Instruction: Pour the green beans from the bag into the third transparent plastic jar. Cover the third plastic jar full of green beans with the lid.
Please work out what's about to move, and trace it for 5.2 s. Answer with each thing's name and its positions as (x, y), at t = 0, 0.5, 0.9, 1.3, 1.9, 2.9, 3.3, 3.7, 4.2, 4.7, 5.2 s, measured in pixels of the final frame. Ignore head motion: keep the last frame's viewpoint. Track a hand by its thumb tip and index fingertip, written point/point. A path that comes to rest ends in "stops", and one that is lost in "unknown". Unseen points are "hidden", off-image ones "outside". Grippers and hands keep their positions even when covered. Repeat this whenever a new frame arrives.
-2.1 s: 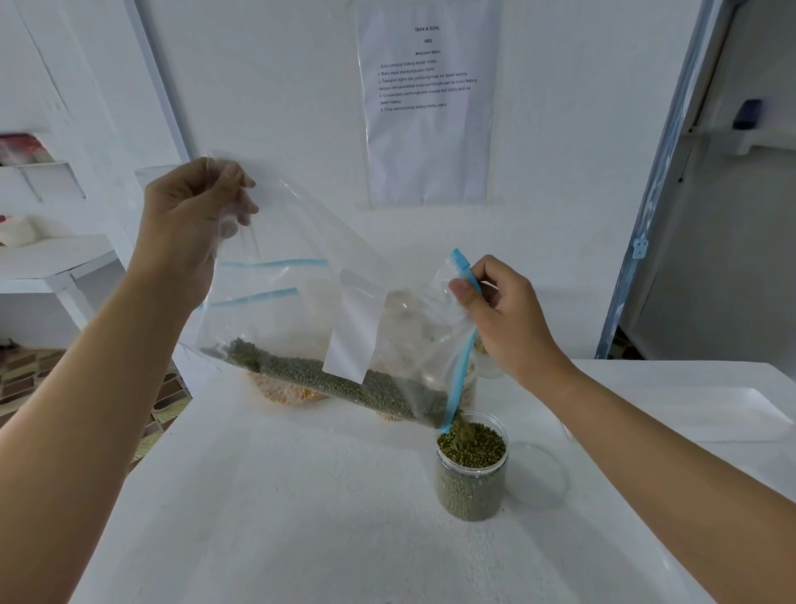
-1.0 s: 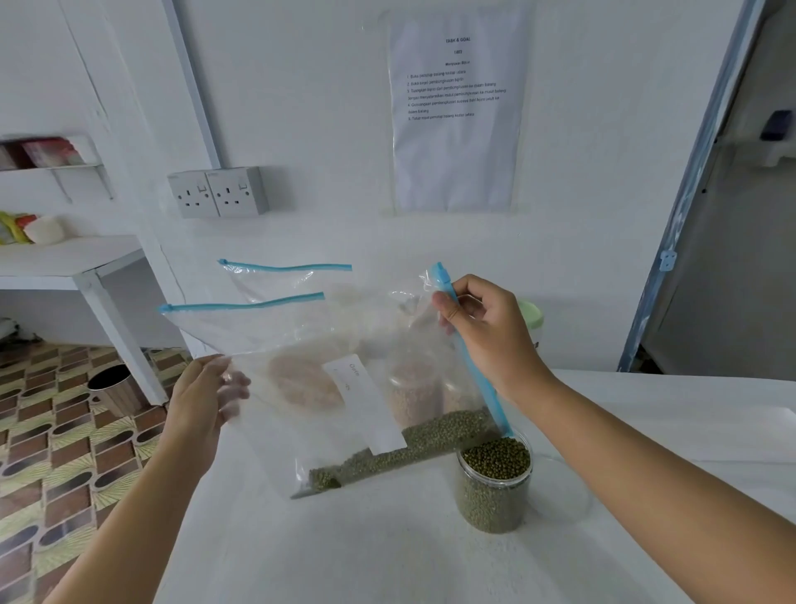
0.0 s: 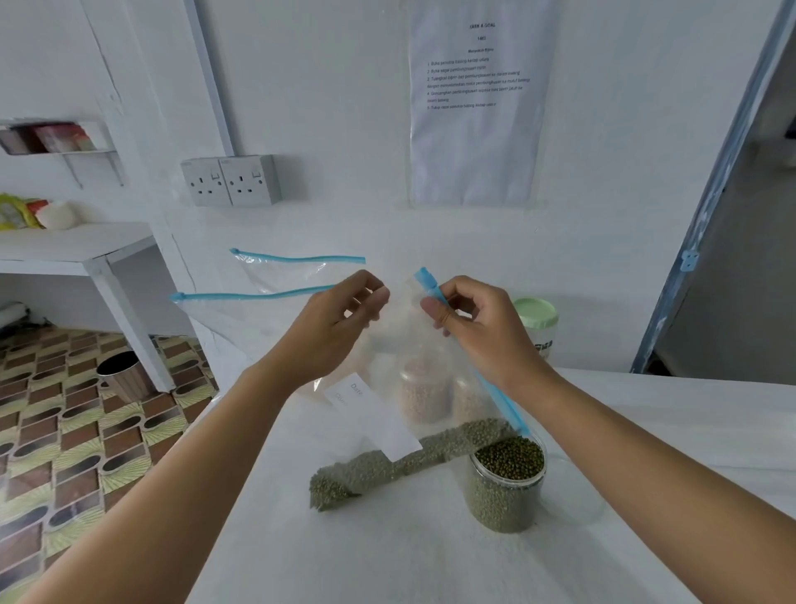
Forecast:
zip bag of green beans: (379, 405) (391, 410) (385, 400) (393, 393) (363, 388) (316, 409) (315, 437) (310, 441) (302, 427) stops
left hand: (382, 292)/(384, 308) (409, 279)/(406, 299) (395, 274)/(395, 293) (382, 266)/(383, 287) (255, 270)/(267, 286) (206, 298)/(224, 295) (262, 349)/(239, 352) (280, 339)/(268, 339) (450, 343)/(442, 353) (524, 419)/(523, 418) (520, 436)/(514, 418)
right hand: (423, 301)/(430, 311) (443, 314)/(440, 319) (477, 391)/(483, 407) (507, 422)/(510, 421) (480, 311)/(474, 320) (398, 302)/(386, 299) (378, 339)/(383, 336) (381, 337)/(383, 339) (513, 357)/(512, 361) (549, 502)/(536, 446) (554, 471)/(571, 454)

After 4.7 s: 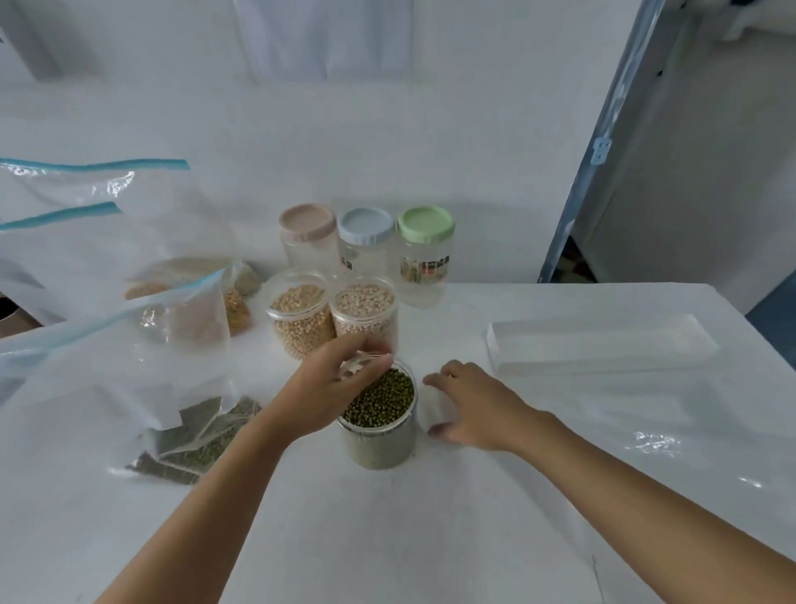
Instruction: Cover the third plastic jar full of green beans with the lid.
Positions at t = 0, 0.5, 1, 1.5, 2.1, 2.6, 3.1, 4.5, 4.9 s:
clear plastic lid: (442, 411) (457, 411) (398, 369) (376, 376) (373, 378) (376, 382) stops
left hand: (388, 357)/(392, 355) (384, 377)/(385, 353) (386, 446)/(373, 356) (395, 437)/(390, 355) (392, 432)/(388, 360) (402, 434)/(389, 360) (393, 437)/(388, 368) (401, 430)/(389, 363) (396, 434)/(393, 365)
right hand: (428, 432)/(423, 374) (435, 401)/(452, 383) (369, 372)/(398, 362) (340, 416)/(329, 368) (339, 406)/(340, 366) (354, 410)/(349, 341) (338, 408)/(344, 353) (336, 411)/(372, 361) (376, 427)/(334, 379)

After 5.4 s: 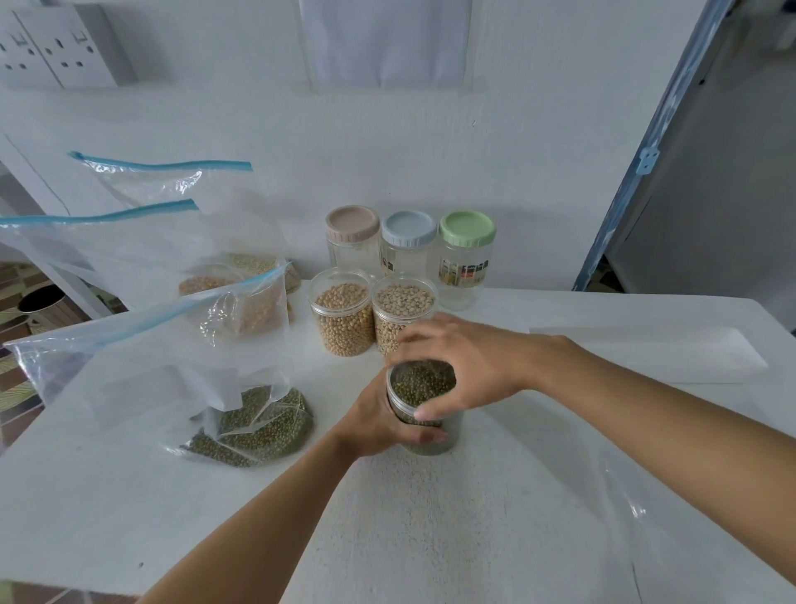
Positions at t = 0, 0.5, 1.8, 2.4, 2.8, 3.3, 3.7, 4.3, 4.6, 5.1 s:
clear plastic jar of green beans: (423, 403) (422, 405) (431, 402) (457, 393) (485, 342) (481, 320) (486, 309) stops
clear plastic lid: (422, 382) (419, 380) (429, 380) (454, 370) (483, 322) (477, 302) (484, 297) stops
clear plastic jar with label: (464, 268) (464, 268) (464, 268) (464, 268) (464, 268) (464, 268) (464, 268) (463, 261) (476, 237) (451, 267)
green screw lid: (468, 228) (468, 228) (468, 228) (468, 228) (468, 228) (468, 228) (468, 228) (470, 228) (480, 204) (460, 199)
left hand: (436, 429)/(434, 359) (444, 422)/(437, 367) (442, 444)/(424, 355) (425, 371)/(440, 371) (461, 324)/(477, 338) (459, 303)/(471, 317) (451, 287)/(462, 295) (451, 215)/(444, 219) (455, 181)/(457, 184) (401, 184)/(435, 183)
right hand: (411, 408)/(387, 363) (382, 393)/(386, 345) (419, 361)/(418, 339) (485, 358)/(476, 374) (499, 327)/(488, 328) (494, 302)/(484, 311) (509, 282)/(506, 292) (452, 254)/(481, 218) (462, 237)/(498, 187) (443, 246)/(485, 179)

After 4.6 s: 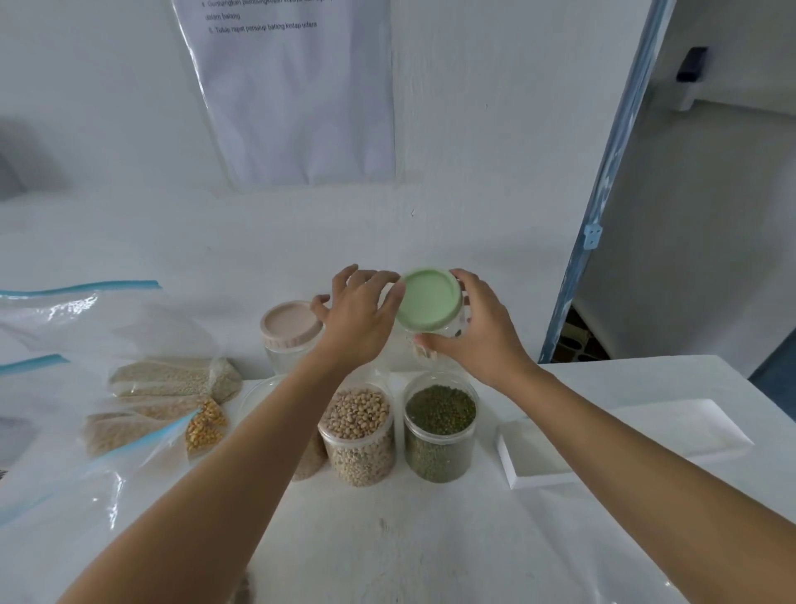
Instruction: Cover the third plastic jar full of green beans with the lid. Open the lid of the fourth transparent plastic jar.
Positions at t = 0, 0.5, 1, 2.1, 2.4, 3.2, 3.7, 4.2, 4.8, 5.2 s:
clear plastic jar with label: (429, 331) (392, 415) (379, 537) (383, 523) (384, 524) (385, 524) (385, 510) (390, 512) (372, 544) (372, 544)
green screw lid: (428, 299) (390, 344) (375, 498) (364, 504) (367, 512) (366, 507) (467, 531) (460, 543) stops
left hand: (398, 279)/(401, 277) (314, 333)/(361, 319) (343, 589)/(348, 480) (403, 577)/(388, 486) (404, 578)/(391, 492) (402, 574)/(388, 477) (411, 574)/(386, 479) (410, 592)/(384, 472) (254, 492)/(272, 461) outside
right hand: (412, 339)/(446, 277) (374, 407)/(420, 308) (373, 569)/(391, 458) (320, 541)/(332, 451) (315, 542)/(330, 457) (364, 542)/(315, 515) (462, 508)/(450, 487) (458, 517)/(446, 488) (375, 427)/(377, 453) (111, 489)/(126, 490)

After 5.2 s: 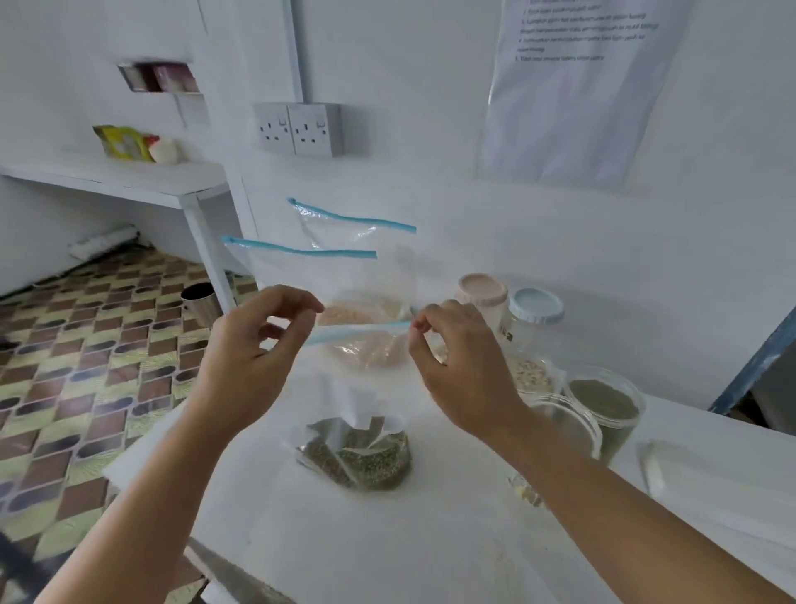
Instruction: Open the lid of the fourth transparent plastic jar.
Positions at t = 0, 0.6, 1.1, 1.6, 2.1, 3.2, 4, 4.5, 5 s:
zip bag of green beans: (342, 405) (327, 415) (311, 384) (312, 374) (323, 364) (327, 376) (346, 410) stops
left hand: (310, 314)/(321, 314) (307, 338)/(309, 352) (299, 315)/(300, 285) (266, 279)/(262, 276) (328, 267)/(339, 277) (344, 279)/(337, 296) (369, 294)/(367, 306) (311, 277)/(293, 289) (320, 279)/(316, 296)
right hand: (414, 330)/(413, 337) (340, 334)/(356, 357) (342, 310)/(353, 303) (349, 288)/(373, 291) (371, 278)/(376, 271) (370, 276)/(378, 271) (384, 300)/(372, 287) (427, 305)/(445, 326) (417, 306)/(398, 297)

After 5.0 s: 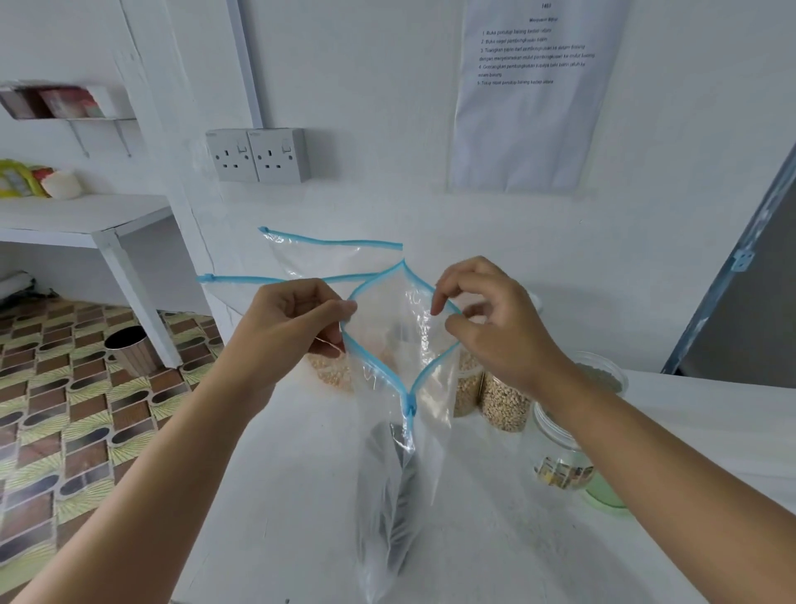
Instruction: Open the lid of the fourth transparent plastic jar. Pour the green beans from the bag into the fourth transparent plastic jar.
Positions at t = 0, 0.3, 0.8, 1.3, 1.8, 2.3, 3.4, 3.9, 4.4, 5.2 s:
zip bag of green beans: (396, 436) (379, 435) (395, 448) (397, 386) (364, 372) (379, 399) (393, 315) (422, 289) (461, 286) (491, 294)
left hand: (353, 309)/(345, 326) (342, 299)/(344, 313) (331, 335)/(362, 352) (382, 428)/(374, 430) (289, 321)/(303, 332) (289, 415)/(282, 397) (242, 248)/(256, 258) (266, 199)/(275, 211) (309, 167)/(316, 177) (353, 155)/(356, 160)
right hand: (447, 321)/(434, 316) (387, 356)/(390, 355) (360, 381)/(339, 356) (390, 256)/(398, 269) (436, 225)/(445, 249) (451, 265)/(459, 289) (541, 217)/(539, 248) (587, 191)/(580, 223) (666, 190)/(653, 222) (692, 221)/(679, 257)

